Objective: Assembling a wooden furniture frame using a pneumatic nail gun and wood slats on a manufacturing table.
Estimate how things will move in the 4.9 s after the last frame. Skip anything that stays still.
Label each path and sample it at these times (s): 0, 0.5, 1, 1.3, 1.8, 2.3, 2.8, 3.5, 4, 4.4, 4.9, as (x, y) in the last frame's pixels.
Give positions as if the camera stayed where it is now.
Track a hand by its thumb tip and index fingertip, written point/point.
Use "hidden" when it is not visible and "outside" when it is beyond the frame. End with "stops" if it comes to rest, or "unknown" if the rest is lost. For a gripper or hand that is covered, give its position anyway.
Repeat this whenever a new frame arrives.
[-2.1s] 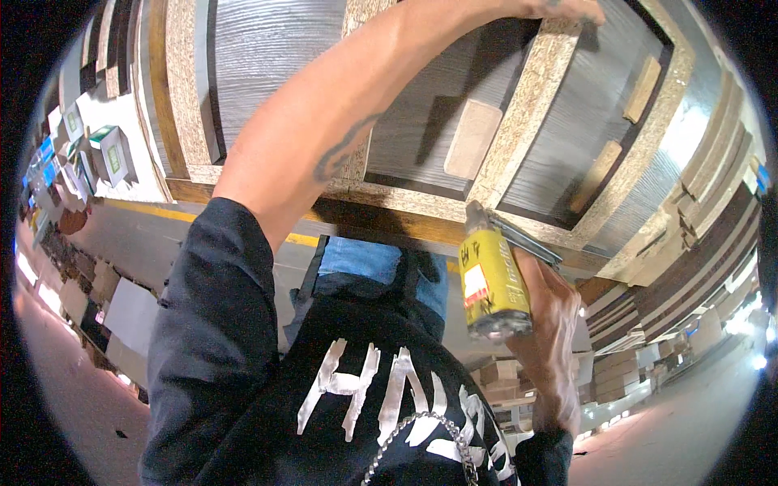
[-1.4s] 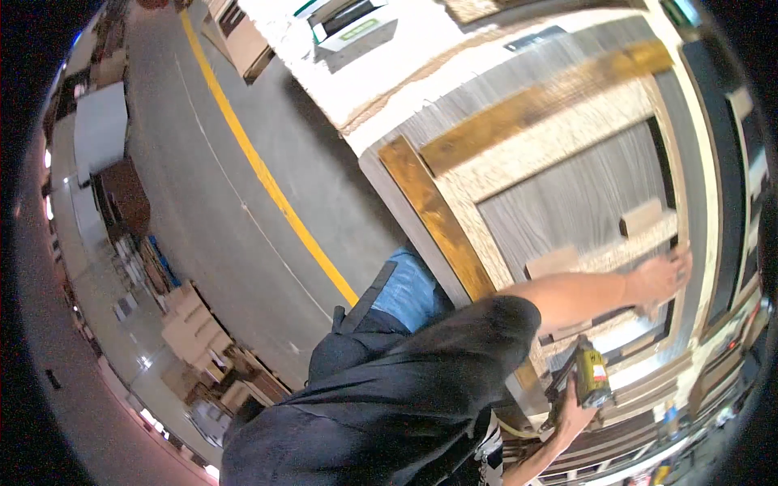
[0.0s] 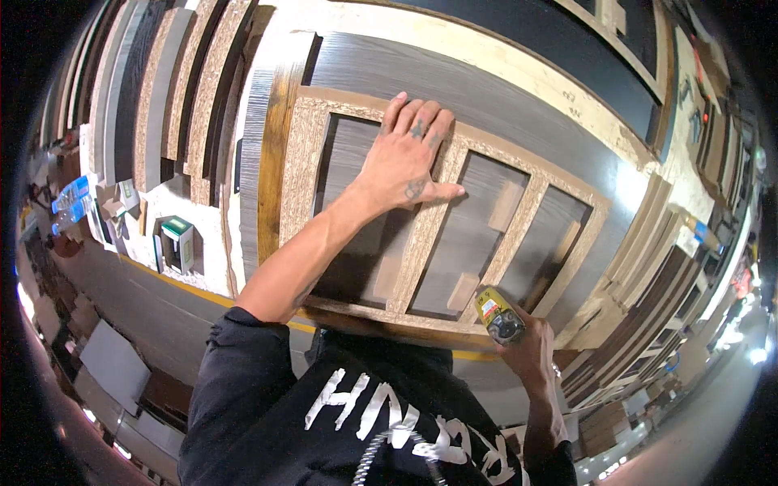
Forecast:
yellow pneumatic nail gun: (498, 315) (489, 165) (483, 157) (477, 153) (468, 145) (472, 167) (427, 334) (408, 351) (402, 351) (397, 349) (435, 386)
left hand: (463, 192)/(439, 111) (463, 198)/(450, 122) (462, 196)/(452, 123) (461, 196)/(452, 123) (468, 200)/(447, 118) (462, 191)/(445, 112) (465, 176)/(450, 99) (468, 172)/(452, 98) (476, 179)/(453, 96) unknown
right hand: (495, 335)/(507, 306) (503, 222)/(512, 185) (506, 225)/(511, 174) (507, 220)/(511, 173) (499, 212)/(503, 165) (497, 226)/(507, 179) (438, 352)/(447, 322) (419, 366)/(429, 335) (415, 367)/(424, 338) (415, 364)/(419, 336) (433, 390)/(449, 367)

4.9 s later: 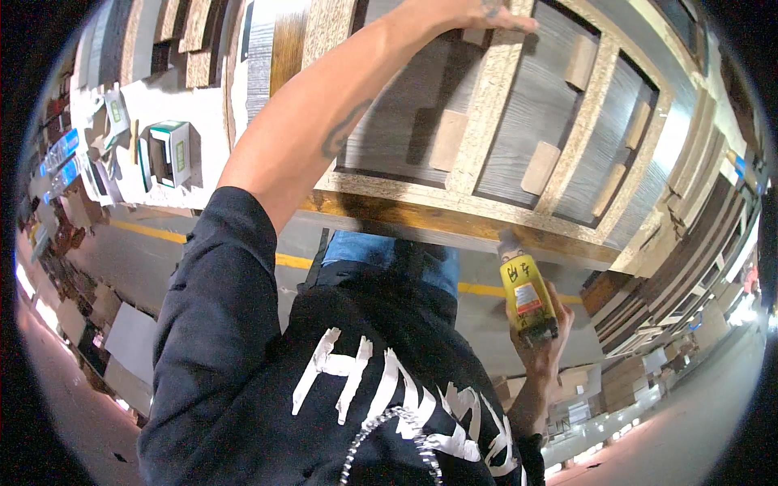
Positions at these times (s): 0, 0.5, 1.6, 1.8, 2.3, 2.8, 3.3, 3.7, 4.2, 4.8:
yellow pneumatic nail gun: (526, 294) (563, 270) outside outside outside outside (380, 36) stops
left hand: (537, 30)/outside outside outside outside outside outside outside outside outside outside
right hand: (508, 310)/(527, 277) (538, 268)/(548, 261) (477, 8)/outside outside (488, 1)/outside (494, 13)/(520, 2) (494, 97)/(510, 53) (677, 120)/(671, 136) (673, 112)/(669, 145) (674, 115)/(671, 147)

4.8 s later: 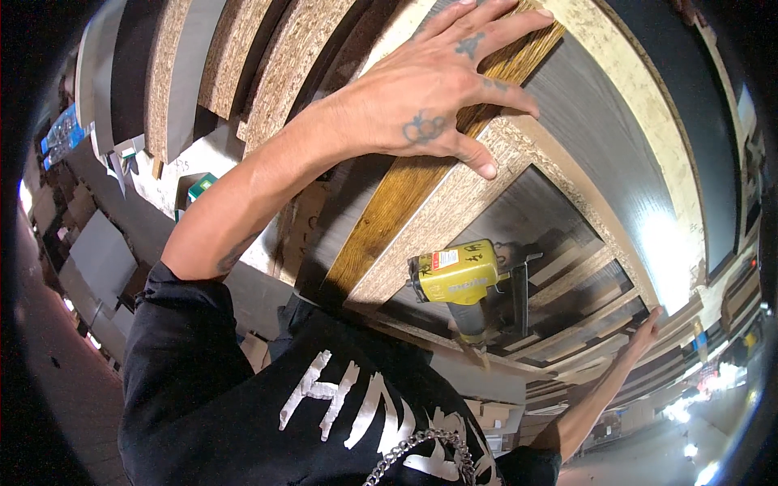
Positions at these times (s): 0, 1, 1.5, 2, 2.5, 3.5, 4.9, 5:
yellow pneumatic nail gun: (468, 279) (564, 360) (570, 253) (566, 247) (564, 235) (562, 229) (388, 366) (387, 366)
left hand: (487, 180)/(522, 111) (494, 167)/(537, 102) (496, 161)/(539, 100) (493, 168)/(540, 101) (493, 159)/(541, 110) (497, 166)/(544, 116) (384, 284)/(365, 198) (384, 287)/(365, 198)
right hand: (658, 306)/(642, 319) (559, 381)/(582, 327) (557, 284)/(591, 255) (549, 282)/(582, 233) (557, 273)/(573, 238) (548, 275)/(572, 224) (408, 363)/(421, 343) (407, 362)/(421, 343)

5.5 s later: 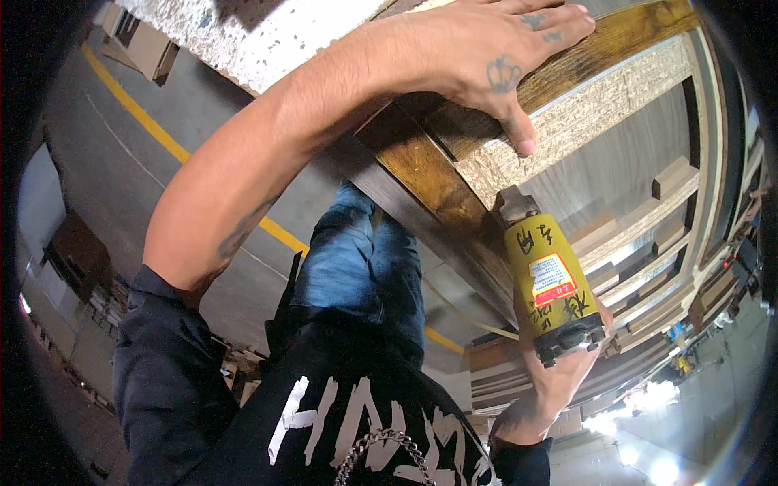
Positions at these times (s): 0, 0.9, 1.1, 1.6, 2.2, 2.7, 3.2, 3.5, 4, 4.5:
yellow pneumatic nail gun: (546, 276) (550, 284) (547, 283) (544, 274) (542, 269) (541, 261) (577, 343) (580, 360) (603, 346) (603, 346)
particleboard frame with two crossbars: (635, 253) (635, 253) (635, 253) (635, 253) (635, 253) (635, 253) (635, 253) (635, 253) (639, 251) (658, 277)
right hand: (504, 309)/(551, 267) (529, 292)/(548, 264) (531, 291)/(546, 263) (530, 290)/(548, 256) (524, 293)/(547, 254) (520, 289)/(539, 249) (538, 357)/(568, 338) (570, 362)/(577, 352) (612, 304)/(627, 306) (639, 301)/(642, 305)

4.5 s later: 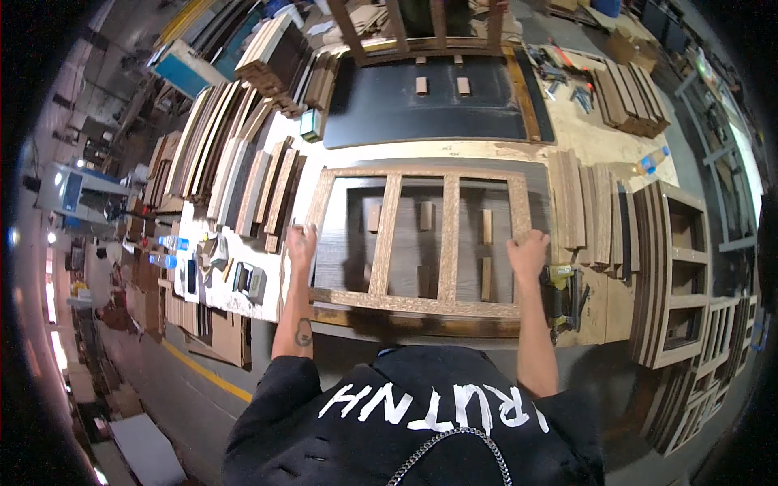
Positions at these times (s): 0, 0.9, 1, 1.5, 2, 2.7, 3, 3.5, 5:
yellow pneumatic nail gun: (565, 292) (565, 292) (565, 292) (565, 292) (565, 292) (565, 292) (565, 292) (565, 292) (551, 209)
particleboard frame with two crossbars: (417, 239) (421, 241) (424, 244) (419, 246) (406, 246) (404, 249) (422, 246) (412, 252) (412, 252)
left hand: (316, 224)/(300, 228) (337, 256)/(329, 259) (338, 255)/(326, 258) (376, 301)/(367, 296) (364, 303)/(360, 301) (337, 267)/(313, 255) (341, 264)/(314, 252) (368, 251)/(346, 236) (453, 195)/(447, 187)
right hand: (513, 239)/(529, 233) (514, 258)/(526, 245) (513, 261)/(526, 249) (506, 262)/(527, 246) (507, 272)/(524, 267) (509, 254)/(527, 267) (506, 255)/(523, 267) (510, 261)/(515, 265) (543, 223)/(550, 220)

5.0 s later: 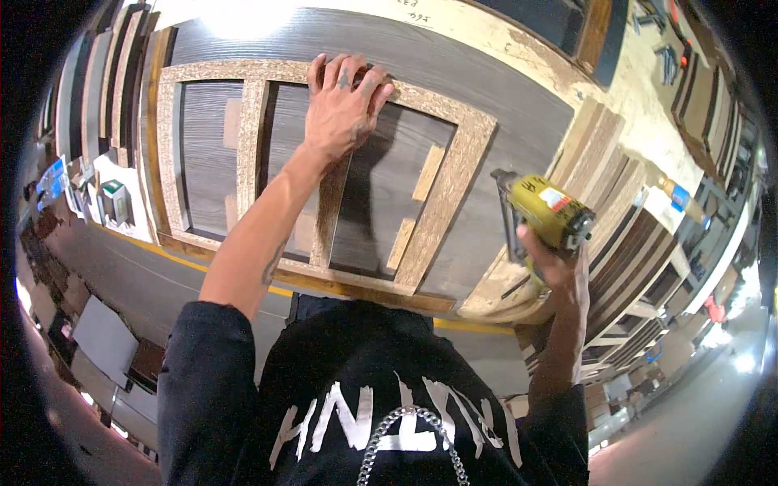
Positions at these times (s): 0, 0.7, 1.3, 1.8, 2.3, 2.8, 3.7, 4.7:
yellow pneumatic nail gun: (545, 209) (522, 180) (523, 181) (519, 176) (501, 273) (428, 320) (422, 317) (377, 318)
left hand: (387, 88)/(381, 71) (384, 93)/(382, 76) (383, 93)/(382, 76) (388, 91)/(385, 75) (384, 86)/(377, 70) (392, 73)/(378, 62) (394, 66)/(380, 50) (363, 93)/(354, 50)
right hand: (520, 231)/(533, 211) (507, 212)/(532, 182) (511, 216)/(536, 176) (517, 215)/(530, 172) (504, 279)/(500, 274) (426, 333)/(436, 307) (424, 333)/(434, 307) (380, 330)/(385, 300)

